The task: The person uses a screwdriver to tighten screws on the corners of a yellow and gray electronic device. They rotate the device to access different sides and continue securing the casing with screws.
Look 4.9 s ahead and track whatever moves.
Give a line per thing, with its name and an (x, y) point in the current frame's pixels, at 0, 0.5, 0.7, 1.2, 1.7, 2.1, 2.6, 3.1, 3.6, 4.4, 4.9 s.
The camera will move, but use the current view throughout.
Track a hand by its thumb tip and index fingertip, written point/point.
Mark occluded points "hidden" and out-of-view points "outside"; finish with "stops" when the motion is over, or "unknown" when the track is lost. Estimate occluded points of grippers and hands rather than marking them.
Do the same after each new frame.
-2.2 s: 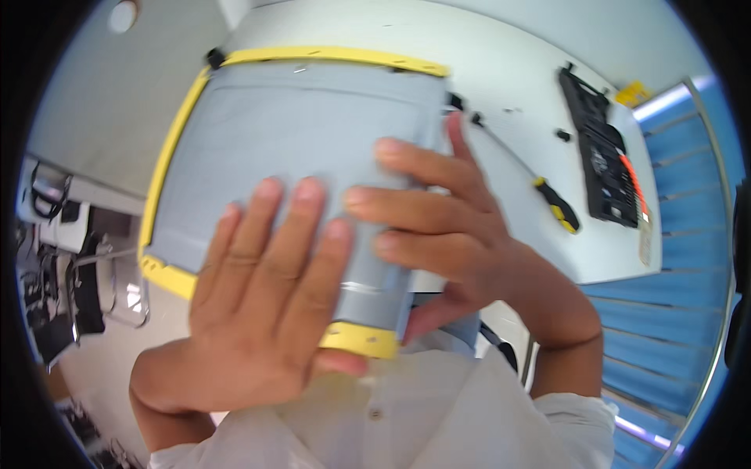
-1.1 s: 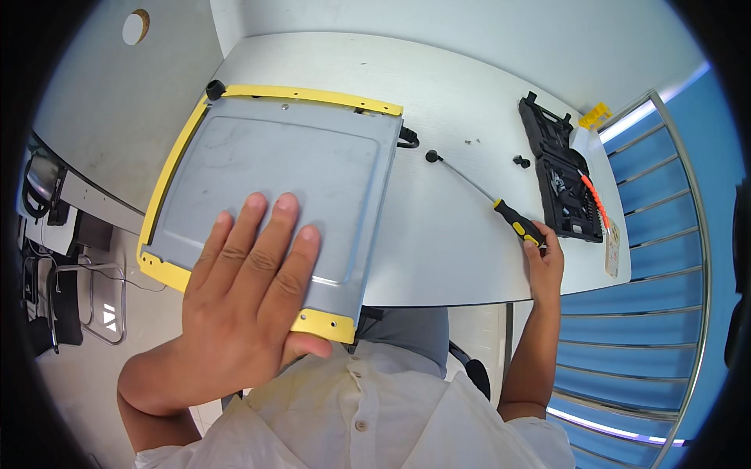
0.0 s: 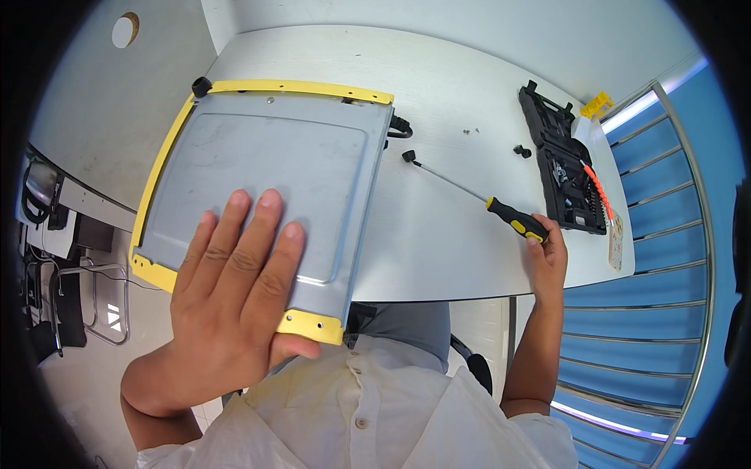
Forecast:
yellow and gray appliance: (263, 199) (266, 201) (267, 200) (268, 200) (270, 199) (271, 198) (246, 204) (238, 210) (244, 202) (252, 200) (233, 198)
black and yellow screwdriver: (488, 203) (480, 208) (475, 210) (458, 205) (463, 203) (435, 203) stops
black rubber foot: (408, 156) (406, 151) (404, 150) (386, 141) (386, 141) (386, 141) (472, 88) (333, 323) stops
right hand: (528, 237)/(532, 217) (516, 248)/(523, 229) (508, 251)/(519, 234) (498, 252)/(504, 226) (467, 239)/(475, 205) (431, 174)/(424, 149) (463, 100)/(464, 87) (347, 348)/(330, 312) (429, 323)/(470, 225) (492, 241)/(517, 213) (331, 342)/(323, 294)

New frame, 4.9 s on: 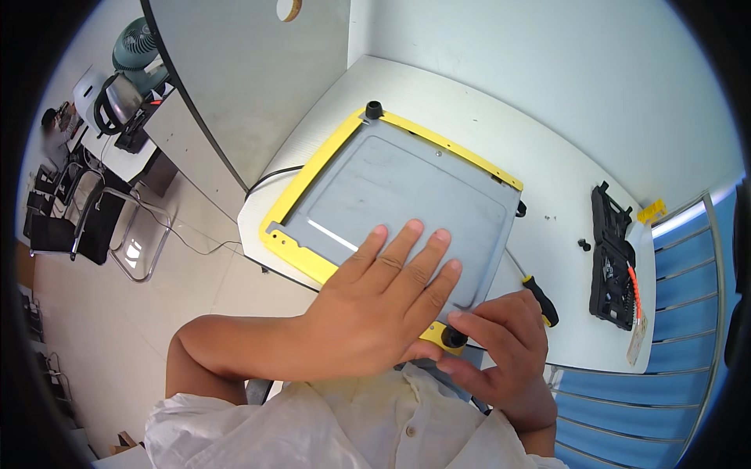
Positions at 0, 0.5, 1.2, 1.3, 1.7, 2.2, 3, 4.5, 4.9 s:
yellow and gray appliance: (397, 220) (397, 222) (425, 229) (426, 230) (405, 222) (397, 226) (397, 228) (391, 227) (391, 225)
black and yellow screwdriver: (526, 279) (526, 279) (522, 277) (524, 279) (576, 295) (555, 324) (573, 330) (679, 320) (650, 305)
small silver screw: hidden hidden (479, 217) (482, 219) (468, 234) (439, 267) (443, 273) (489, 334) (457, 335)
left hand: (447, 351)/(443, 266) (443, 347)/(444, 264) (445, 352)/(433, 260) (444, 353)/(431, 260) (444, 356)/(436, 263) (444, 351)/(433, 271) (442, 352)/(435, 273) (431, 349)/(454, 265) (437, 354)/(451, 266)
right hand: (437, 355)/(456, 317) (436, 349)/(452, 317) (531, 313)/(546, 295) (532, 314)/(545, 300) (585, 337)/(606, 312) (577, 364)/(608, 329) (605, 376)/(636, 333) unknown

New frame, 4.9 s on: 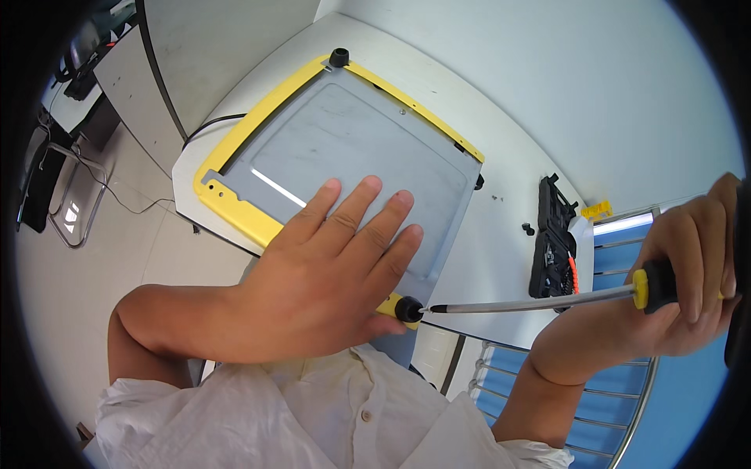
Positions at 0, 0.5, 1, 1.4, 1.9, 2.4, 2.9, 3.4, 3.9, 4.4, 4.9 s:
black and yellow screwdriver: (616, 292) (607, 334) (597, 346) (589, 336) (603, 335) (605, 330) (618, 345) (631, 348) (640, 383) (679, 402) (684, 418)
left hand: (386, 328)/(407, 232) (392, 330)/(409, 233) (390, 331)/(409, 231) (396, 323)/(409, 233) (395, 318)/(414, 232) (389, 315)/(412, 230) (382, 313)/(413, 232) (390, 311)/(414, 230) (390, 302)/(411, 222) (387, 302)/(401, 220) (393, 302)/(403, 215)

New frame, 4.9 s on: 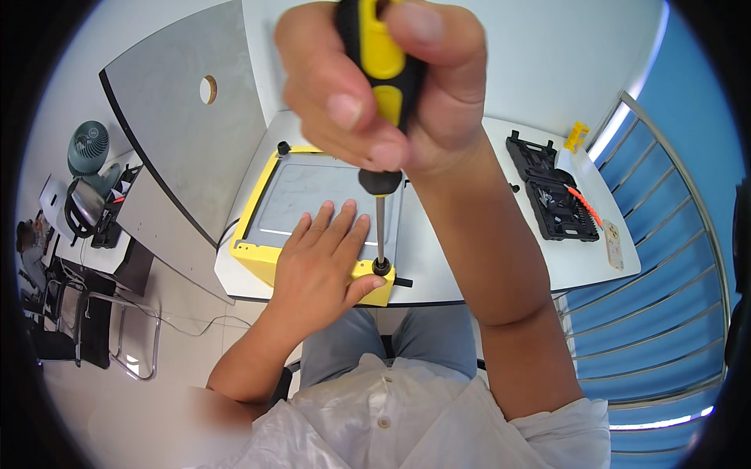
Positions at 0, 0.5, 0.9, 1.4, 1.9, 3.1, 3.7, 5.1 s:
yellow and gray appliance: (317, 220) (315, 221) (297, 230) (312, 219) (271, 234) (312, 220) (313, 216) (308, 221)
black and yellow screwdriver: (380, 147) (379, 148) (302, 31) (362, 136) (282, 29) (360, 140) (386, 118) (340, 135)
right hand: (379, 10)/(286, 1) outside outside/(212, 24) (304, 66)/(275, 12) (206, 82)/(229, 32) outside/(249, 5) outside (300, 37)/(281, 26)

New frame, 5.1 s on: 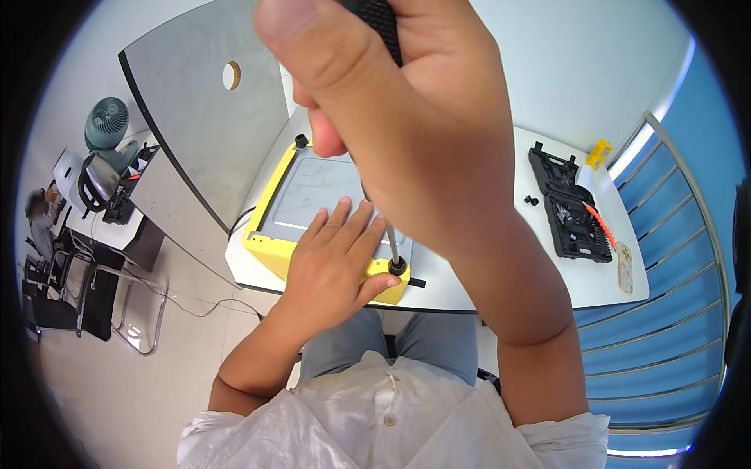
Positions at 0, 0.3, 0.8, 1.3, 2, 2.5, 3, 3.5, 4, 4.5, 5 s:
yellow and gray appliance: (325, 217) (329, 216) (332, 218) (330, 216) (294, 222) (332, 211) stops
black and yellow screwdriver: (370, 147) (429, 160) (428, 155) (420, 155) (366, 34) (413, 150) (376, 158) (439, 174) (425, 156) (422, 176) (404, 163)
left hand: (396, 284)/(377, 222) (398, 279)/(378, 217) (398, 281)/(380, 222) (398, 277)/(380, 215) (397, 282)/(372, 230) (402, 276)/(377, 223) (399, 272)/(379, 215) (412, 275)/(398, 234) (414, 283)/(385, 248) (419, 280)/(387, 247) (411, 282)/(384, 247)
right hand: (332, 35)/(310, 19) outside (424, 0)/outside outside (295, 2)/outside (329, 8)/outside (286, 27)/(256, 29) outside/(304, 16) outside outside (317, 81)/(295, 60)

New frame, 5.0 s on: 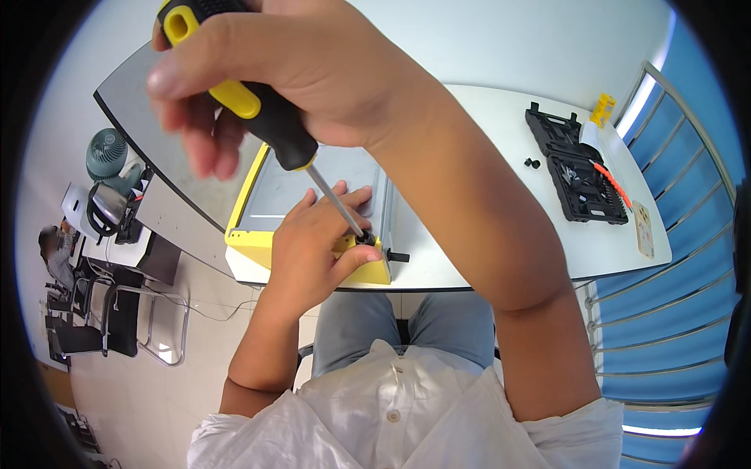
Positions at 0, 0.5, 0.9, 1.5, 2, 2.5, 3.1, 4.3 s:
yellow and gray appliance: (310, 205) (286, 226) (305, 209) (295, 218) (271, 227) (311, 200) stops
black and yellow screwdriver: (282, 131) (176, 91) (315, 145) (212, 23) (206, 53) (580, 111) (636, 240) (616, 193)
black rubber foot: (366, 240) (365, 237) (367, 241) (361, 237) (367, 229) (373, 219) stops
left hand: (384, 262)/(353, 229) (384, 258)/(356, 223) (386, 259)/(362, 211) (383, 249)/(358, 215) (368, 232)/(362, 193) (400, 228)/(382, 180) (513, 165)/(525, 152) (517, 170)/(523, 163)
right hand: (150, 96)/(171, 77) (121, 156)/(134, 83) (183, 27)/outside (188, 76)/(214, 11) (182, 73)/(202, 3) outside/(569, 9) (680, 209)/(671, 199) (668, 201)/(659, 193)

